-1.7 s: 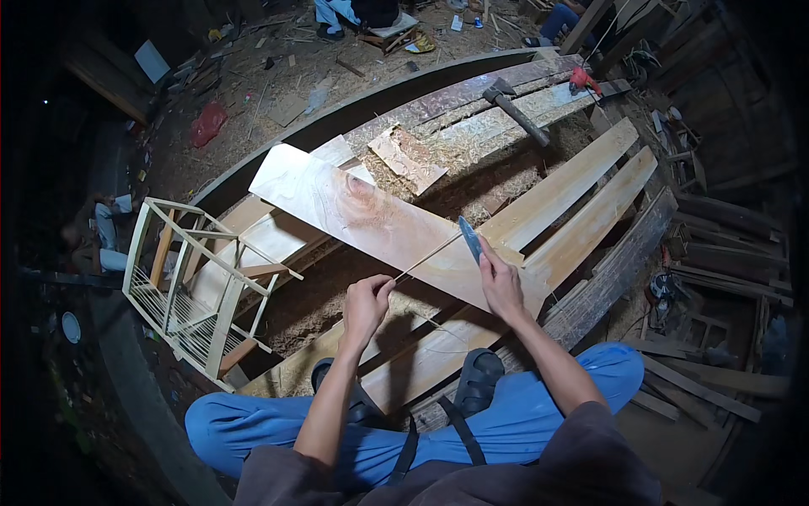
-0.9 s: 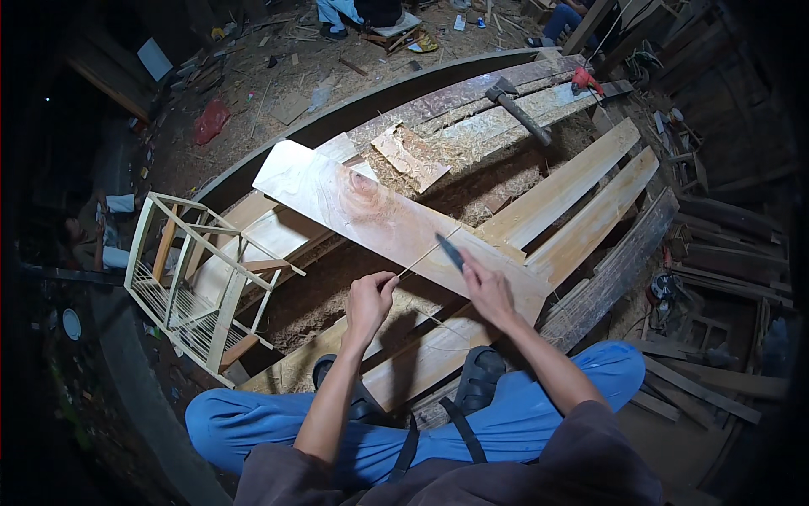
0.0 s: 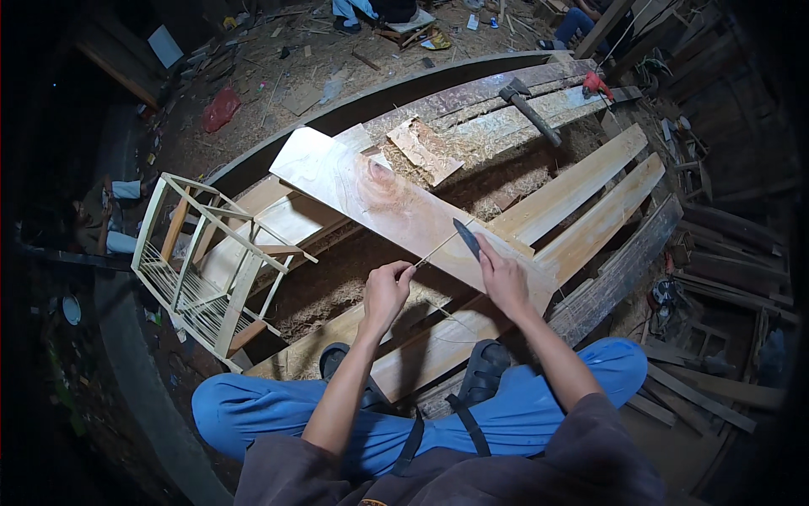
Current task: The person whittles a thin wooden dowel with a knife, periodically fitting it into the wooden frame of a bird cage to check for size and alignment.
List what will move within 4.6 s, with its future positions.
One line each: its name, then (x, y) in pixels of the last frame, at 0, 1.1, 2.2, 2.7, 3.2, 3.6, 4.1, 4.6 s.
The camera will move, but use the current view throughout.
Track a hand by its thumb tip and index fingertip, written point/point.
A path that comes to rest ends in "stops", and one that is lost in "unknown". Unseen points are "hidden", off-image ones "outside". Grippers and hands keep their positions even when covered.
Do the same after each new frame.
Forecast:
knife: (471, 243) (462, 249) (475, 242) (439, 265) (464, 246) (437, 270) (478, 234) (430, 273)
left hand: (411, 268)/(409, 267) (384, 284)/(387, 280) (390, 280)/(395, 272) (397, 278)/(398, 274) stops
right hand: (477, 262)/(472, 240) (478, 267)/(472, 242) (483, 264)/(484, 240) (461, 280)/(455, 253) (477, 267)/(473, 244) (450, 288)/(444, 265) (482, 258)/(482, 233) (447, 289)/(439, 268)

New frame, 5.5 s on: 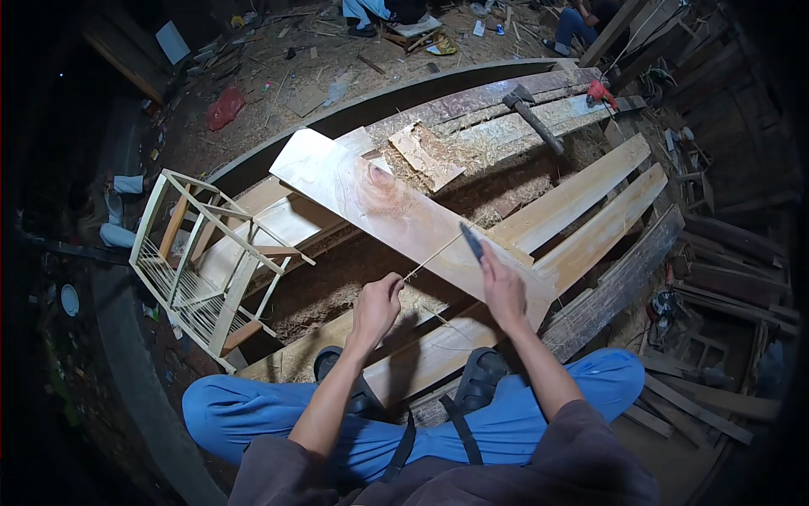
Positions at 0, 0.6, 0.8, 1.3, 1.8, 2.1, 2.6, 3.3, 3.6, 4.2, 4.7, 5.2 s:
knife: (475, 245) (466, 250) (438, 274) (462, 249) (480, 238) (470, 244) (465, 251) (455, 260) (440, 271) (468, 254) (448, 262) (463, 252)
right hand: (479, 271)/(475, 248) (477, 269)/(475, 249) (456, 289)/(451, 268) (471, 270)/(470, 249) (488, 257)/(488, 241) (480, 260)/(478, 244) (473, 271)/(473, 249) (464, 277)/(465, 257) (460, 282)/(456, 266) (477, 269)/(473, 255) (463, 280)/(456, 262) (474, 270)/(470, 253)

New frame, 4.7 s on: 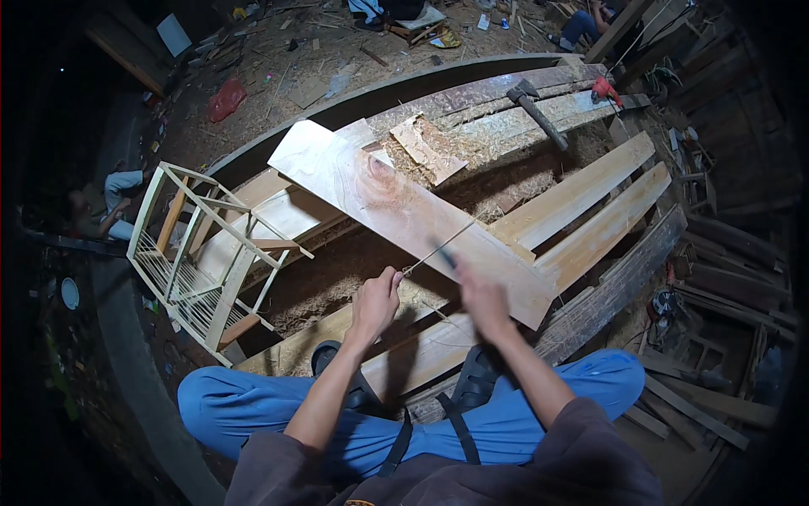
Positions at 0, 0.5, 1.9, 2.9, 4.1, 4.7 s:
knife: (447, 257) (462, 247) (449, 260) (434, 259) (442, 252) (445, 245)
thin wooden dowel: (437, 249) (437, 248) (438, 243) (442, 235) hidden (429, 282)
left hand: (398, 275)/(391, 283) (398, 275)/(391, 283) (395, 274)/(386, 283) (397, 268)/(390, 275) (404, 248)/(401, 225) (426, 264)/(431, 264)
right hand: (462, 276)/(455, 258) (474, 266)/(470, 249) (461, 277)/(457, 258) (445, 279)/(443, 259) (444, 277)/(451, 263) (431, 273)/(435, 261)

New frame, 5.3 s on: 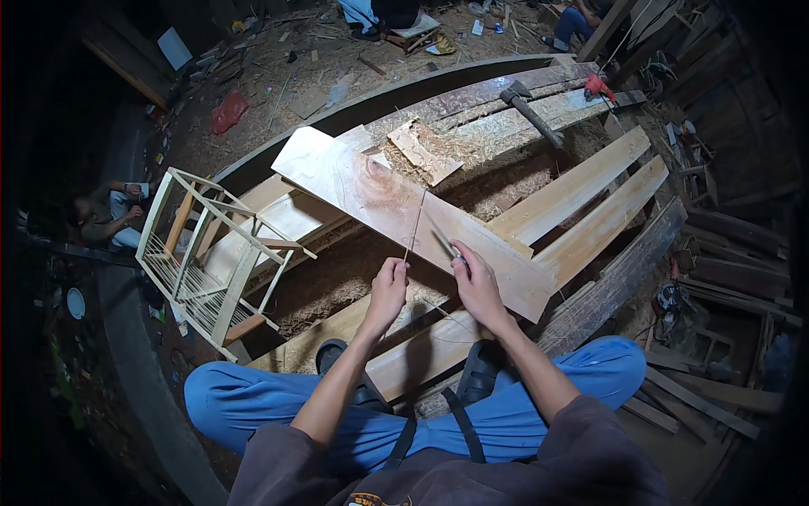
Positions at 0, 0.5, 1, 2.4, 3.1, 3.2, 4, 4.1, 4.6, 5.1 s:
knife: (445, 243) (421, 263) (425, 269) (479, 229) (422, 271) (423, 268) (473, 236) (426, 264) (460, 236) (436, 252)
thin wooden dowel: (415, 228) (427, 232) (428, 231) (430, 241) (435, 241) (434, 243) (431, 245) (433, 242) (422, 240) (426, 237)
right hand: (456, 259)/(455, 242) (446, 284)/(439, 271) (457, 290)/(447, 277) (489, 254)/(481, 246) (472, 269)/(463, 258) (469, 271)/(460, 261) (481, 255)/(477, 250) (465, 265)/(460, 261) (478, 250)/(477, 243) (454, 266)/(453, 261)

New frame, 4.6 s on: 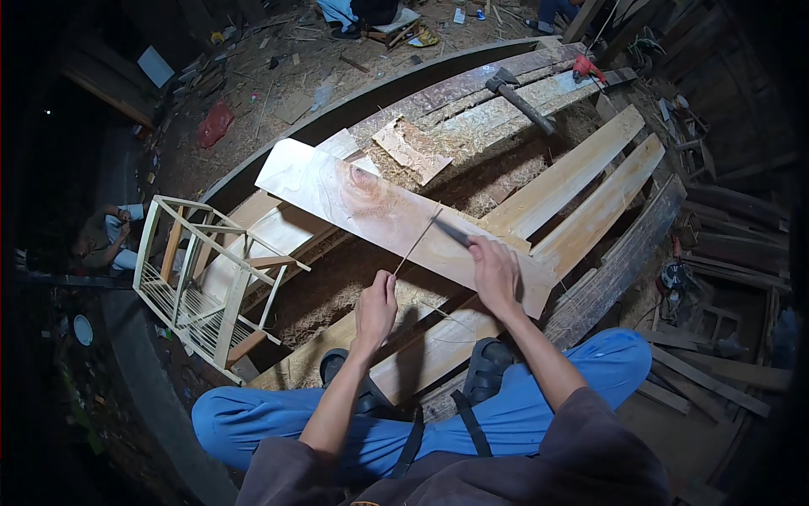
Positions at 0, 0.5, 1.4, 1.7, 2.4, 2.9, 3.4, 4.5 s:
knife: (456, 235) (433, 253) (451, 241) (457, 235) (469, 232) (470, 231) (438, 247) (475, 226)
left hand: (393, 277)/(391, 280) (397, 276)/(395, 277) (397, 280)/(395, 279) (398, 277)/(395, 276) (401, 280)/(398, 280) (395, 282)/(392, 280) (390, 281)/(386, 282) (395, 277)/(401, 262)
right hand: (476, 249)/(475, 241) (453, 267)/(451, 261) (473, 254)/(466, 246) (474, 247)/(473, 241) (484, 252)/(478, 245) (487, 243)/(483, 238) (470, 256)/(466, 248) (498, 244)/(486, 220)

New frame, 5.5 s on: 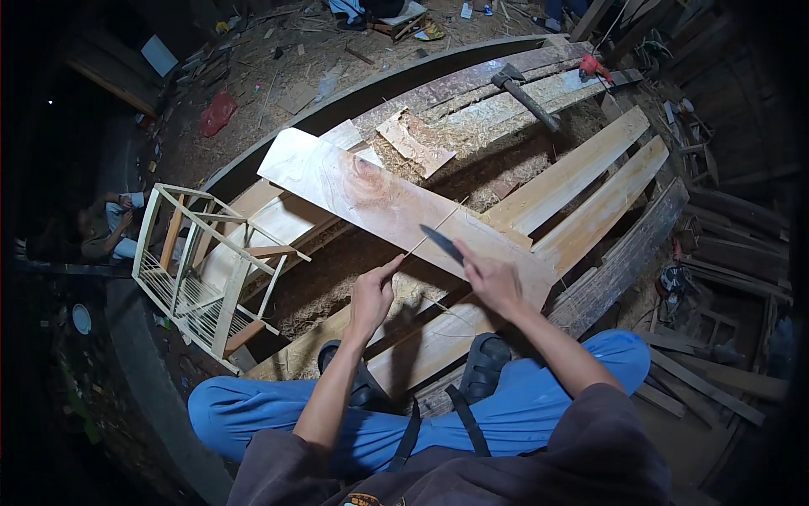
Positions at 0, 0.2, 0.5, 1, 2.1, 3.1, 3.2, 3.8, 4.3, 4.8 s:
knife: (447, 247) (474, 219) (465, 233) (474, 228) (467, 234) (463, 232) (451, 246) (424, 255) (418, 252) (458, 194)
thin wooden dowel: (435, 229) (435, 231) (436, 227) (434, 228) (435, 228) (433, 233) (433, 232) (427, 209) (423, 217) hidden
left hand: (384, 280)/(401, 253) (384, 280)/(400, 255) (388, 281)/(402, 257) (390, 279)/(402, 257) (393, 275)/(401, 259) (396, 273)/(398, 271) (397, 272)/(399, 270) (401, 261)/(408, 259) (403, 258)/(384, 229) (370, 239)/(369, 228)
right hand: (477, 256)/(469, 232) (483, 245)/(478, 223) (475, 259)/(467, 238) (482, 251)/(477, 229) (471, 261)/(464, 238) (473, 256)/(466, 237) (463, 268)/(455, 249) (455, 266)/(445, 245) (450, 266)/(440, 243) (469, 227)/(466, 204)

